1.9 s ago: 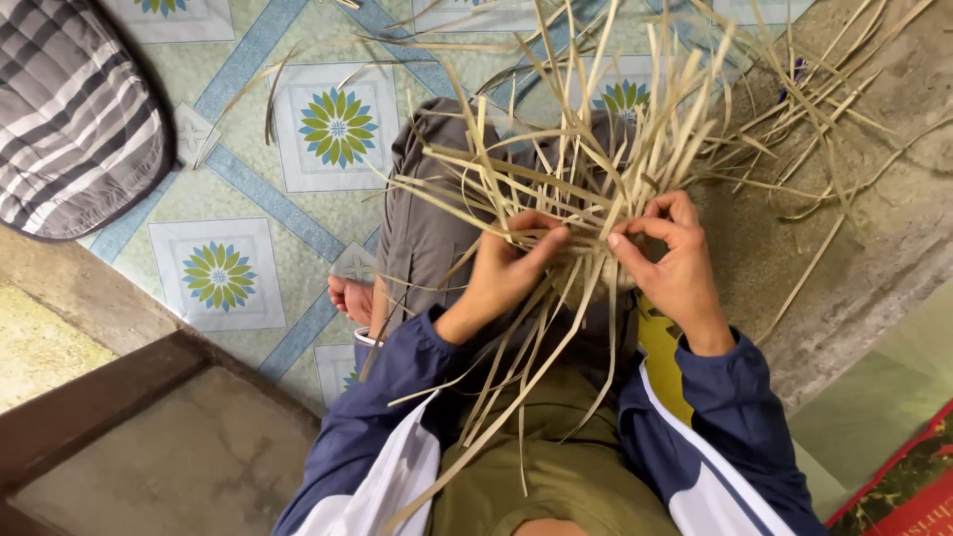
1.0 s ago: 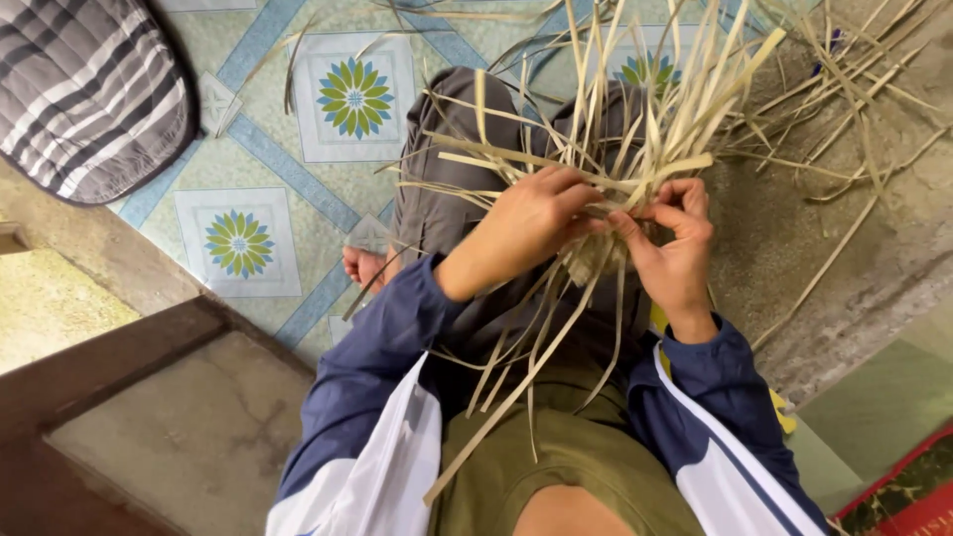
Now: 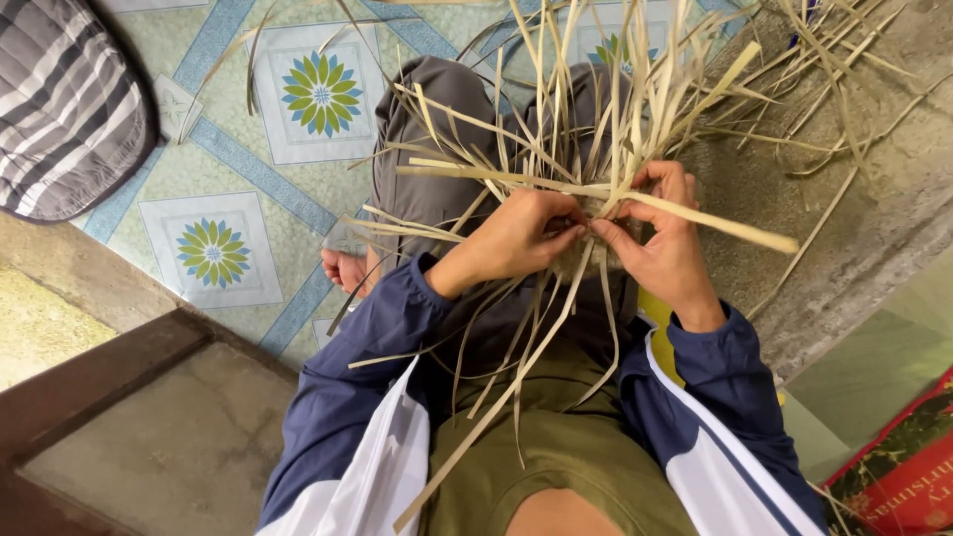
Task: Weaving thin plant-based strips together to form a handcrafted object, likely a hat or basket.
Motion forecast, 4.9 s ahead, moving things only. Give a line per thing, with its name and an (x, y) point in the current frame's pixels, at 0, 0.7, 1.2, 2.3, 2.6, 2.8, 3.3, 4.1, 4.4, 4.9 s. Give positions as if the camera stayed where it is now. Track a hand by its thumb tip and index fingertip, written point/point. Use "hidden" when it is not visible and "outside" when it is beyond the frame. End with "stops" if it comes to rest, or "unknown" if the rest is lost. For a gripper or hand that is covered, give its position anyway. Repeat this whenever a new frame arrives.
partly woven straw basket with loose strip ends: (593, 203) (603, 222) (607, 226) (606, 214) (605, 214) (606, 227) (609, 226) (608, 218) (605, 214) (602, 211)
left hand: (577, 234)/(576, 233) (581, 246)/(573, 254) (587, 246)/(582, 257) (597, 255)/(590, 243) (598, 249)/(591, 251) (594, 249)/(588, 257) (607, 250)/(584, 256) (603, 258)/(598, 249) (602, 251)/(604, 243) (598, 242)/(601, 236)
right hand: (588, 220)/(614, 226) (584, 259)/(585, 260) (583, 270)/(600, 256) (609, 231)/(622, 233) (606, 244)/(614, 259) (598, 258)/(596, 270) (616, 285)/(602, 266) (628, 227)/(626, 238) (623, 240)/(625, 233) (603, 261)/(614, 259)

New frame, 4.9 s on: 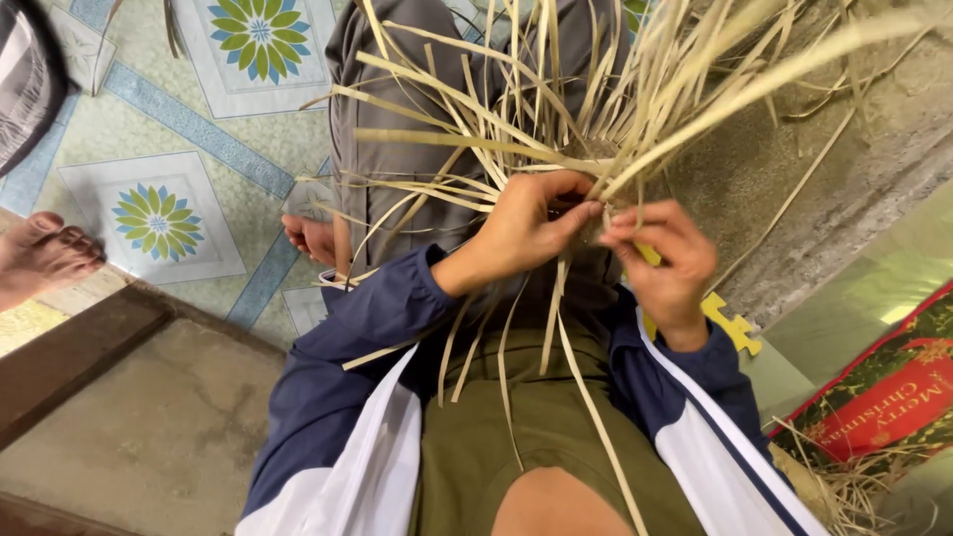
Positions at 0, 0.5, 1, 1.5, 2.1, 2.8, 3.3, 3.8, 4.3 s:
left hand: (592, 214)/(594, 206) (592, 218)/(589, 198) (598, 218)/(597, 198) (586, 227)/(571, 216) (599, 198)/(585, 212) (574, 203)/(563, 206) (570, 210)/(562, 216) (569, 210)/(556, 214) (577, 211)/(566, 187)
right hand: (596, 234)/(608, 231) (548, 321)/(551, 315) (605, 214)/(614, 193) (597, 234)/(615, 231) (456, 312)/(447, 306) (582, 200)/(583, 192) (584, 193)/(600, 197) (575, 235)/(575, 229) (561, 240)/(580, 230)

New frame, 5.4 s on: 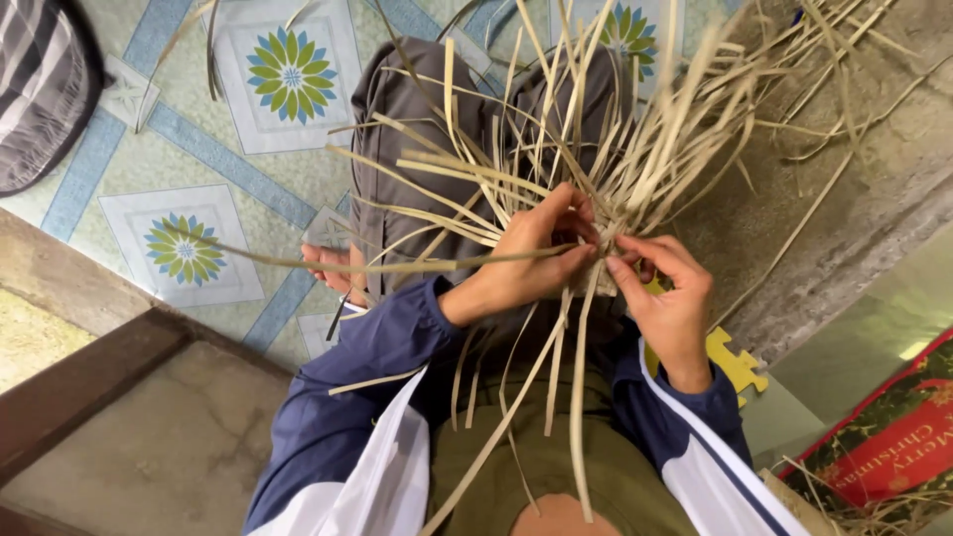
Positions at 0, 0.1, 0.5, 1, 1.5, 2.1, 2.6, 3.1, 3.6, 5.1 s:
partly woven straw basket with loose strip ends: (600, 226) (599, 224) (600, 226) (597, 226) (595, 231) (600, 230) (594, 233) (593, 237) (589, 239) (576, 224)
left hand: (592, 255)/(591, 222) (591, 257)/(592, 228) (592, 256)/(604, 228) (592, 253)/(595, 220) (584, 252)/(587, 213) (592, 253)/(595, 214) (589, 261)/(593, 228) (583, 264)/(590, 229) (580, 261)/(587, 225) (569, 245)/(556, 215)
right hand: (603, 258)/(614, 242) (603, 258)/(614, 241) (602, 253)/(616, 245) (575, 277)/(577, 281) (590, 264)/(590, 262) (607, 249)/(619, 239) (595, 250)/(617, 250) (598, 249)/(617, 242) (584, 261)/(601, 253) (567, 270)/(571, 268)

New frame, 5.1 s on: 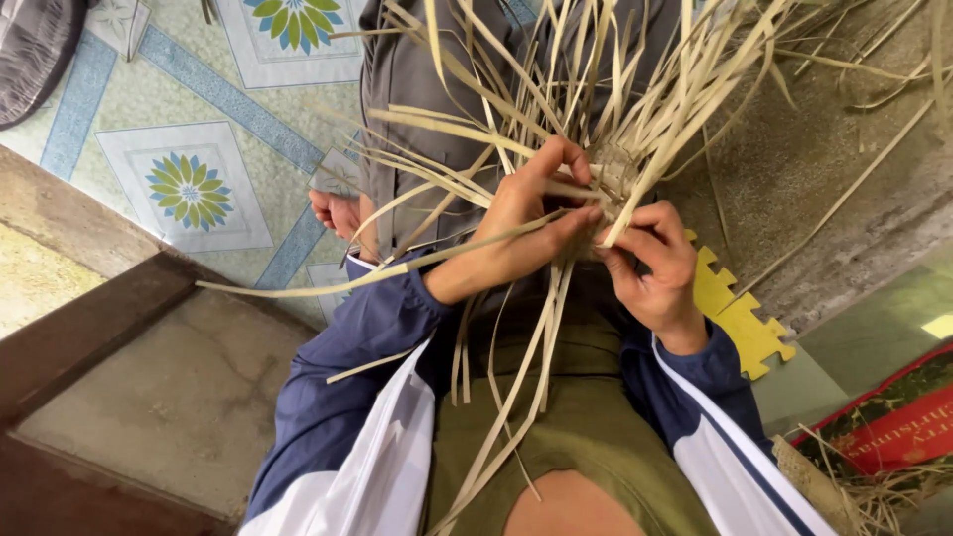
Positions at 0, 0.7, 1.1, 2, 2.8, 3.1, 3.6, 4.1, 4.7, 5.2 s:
left hand: (599, 213)/(586, 178) (597, 235)/(592, 207) (599, 233)/(590, 219) (610, 216)/(604, 216) (584, 217)/(580, 216) (583, 212)/(579, 215) (584, 229)/(575, 227) (593, 220)/(582, 185) (596, 231)/(599, 212) (597, 232)/(599, 193)
right hand: (593, 239)/(598, 237) (629, 224)/(622, 211) (612, 232)/(626, 220) (595, 204)/(578, 200) (591, 201)/(608, 195) (588, 185)/(608, 190) (583, 233)/(587, 237) (585, 246)/(594, 243) (600, 208)/(612, 214) (614, 221)/(620, 224)

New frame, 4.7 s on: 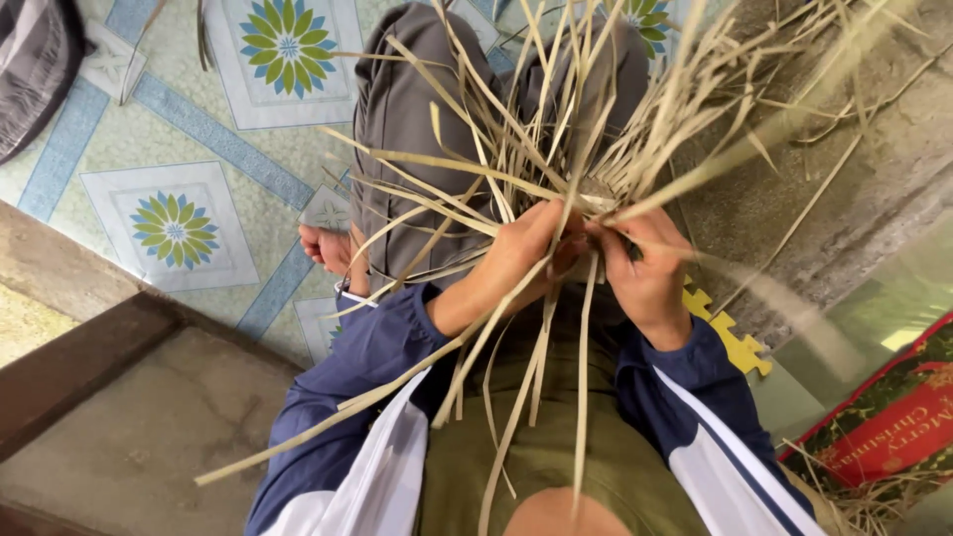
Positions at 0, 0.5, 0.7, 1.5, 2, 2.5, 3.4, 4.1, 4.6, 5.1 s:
left hand: (584, 242)/(586, 224) (585, 242)/(586, 205) (589, 241)/(595, 201) (594, 249)/(601, 203) (582, 247)/(579, 220) (582, 243)/(588, 230) (589, 251)/(595, 208) (600, 228)/(598, 186) (447, 139)/(426, 136) (610, 232)/(582, 207)
right hand: (587, 221)/(598, 226) (600, 233)/(606, 236) (590, 255)/(594, 259) (613, 226)/(616, 233) (605, 218)/(607, 217) (588, 232)/(583, 211) (569, 294)/(565, 290) (618, 232)/(624, 216) (600, 204)/(626, 215) (596, 206)/(616, 215)

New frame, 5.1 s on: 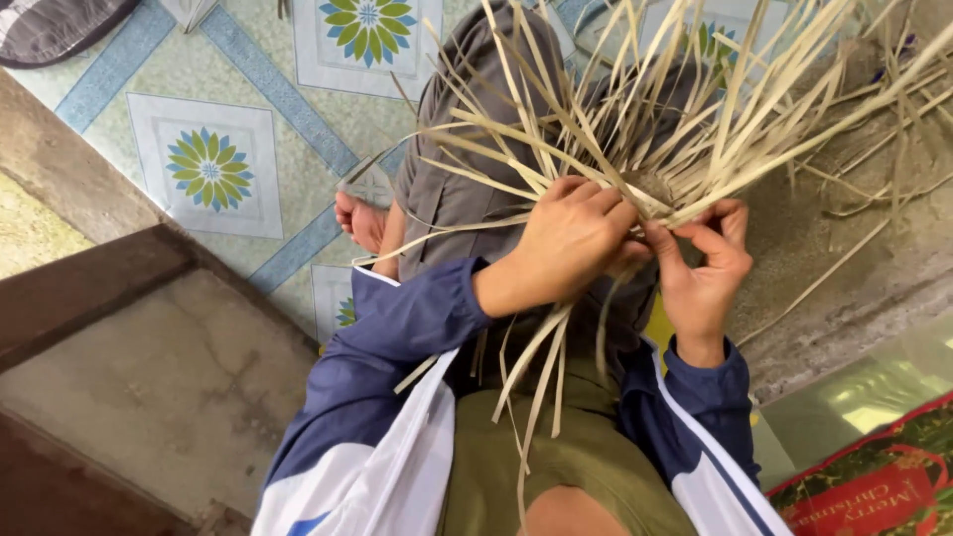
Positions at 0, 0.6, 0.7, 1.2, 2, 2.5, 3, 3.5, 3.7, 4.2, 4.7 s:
partly woven straw basket with loose strip ends: (631, 205) (643, 207) (643, 206) (644, 210) (656, 229) (633, 212) (633, 199) (632, 204) (628, 210) (624, 202) (622, 204)
left hand: (649, 250)/(623, 221) (637, 249)/(640, 213) (639, 248)/(641, 214) (638, 238)/(637, 230) (625, 270)/(630, 249) (618, 233)/(614, 227) (625, 220)/(611, 226) (613, 220)/(600, 221) (607, 229)/(599, 221) (601, 224)/(596, 199) (603, 231)/(597, 220)
right hand: (644, 222)/(660, 234) (650, 236)/(656, 230) (650, 234)/(660, 231) (643, 241)/(667, 240) (433, 257)/(444, 280) (637, 250)/(642, 237) (626, 212)/(641, 227) (608, 237)/(609, 246) (607, 240)/(606, 251) (584, 253)/(602, 240) (615, 232)/(618, 240)

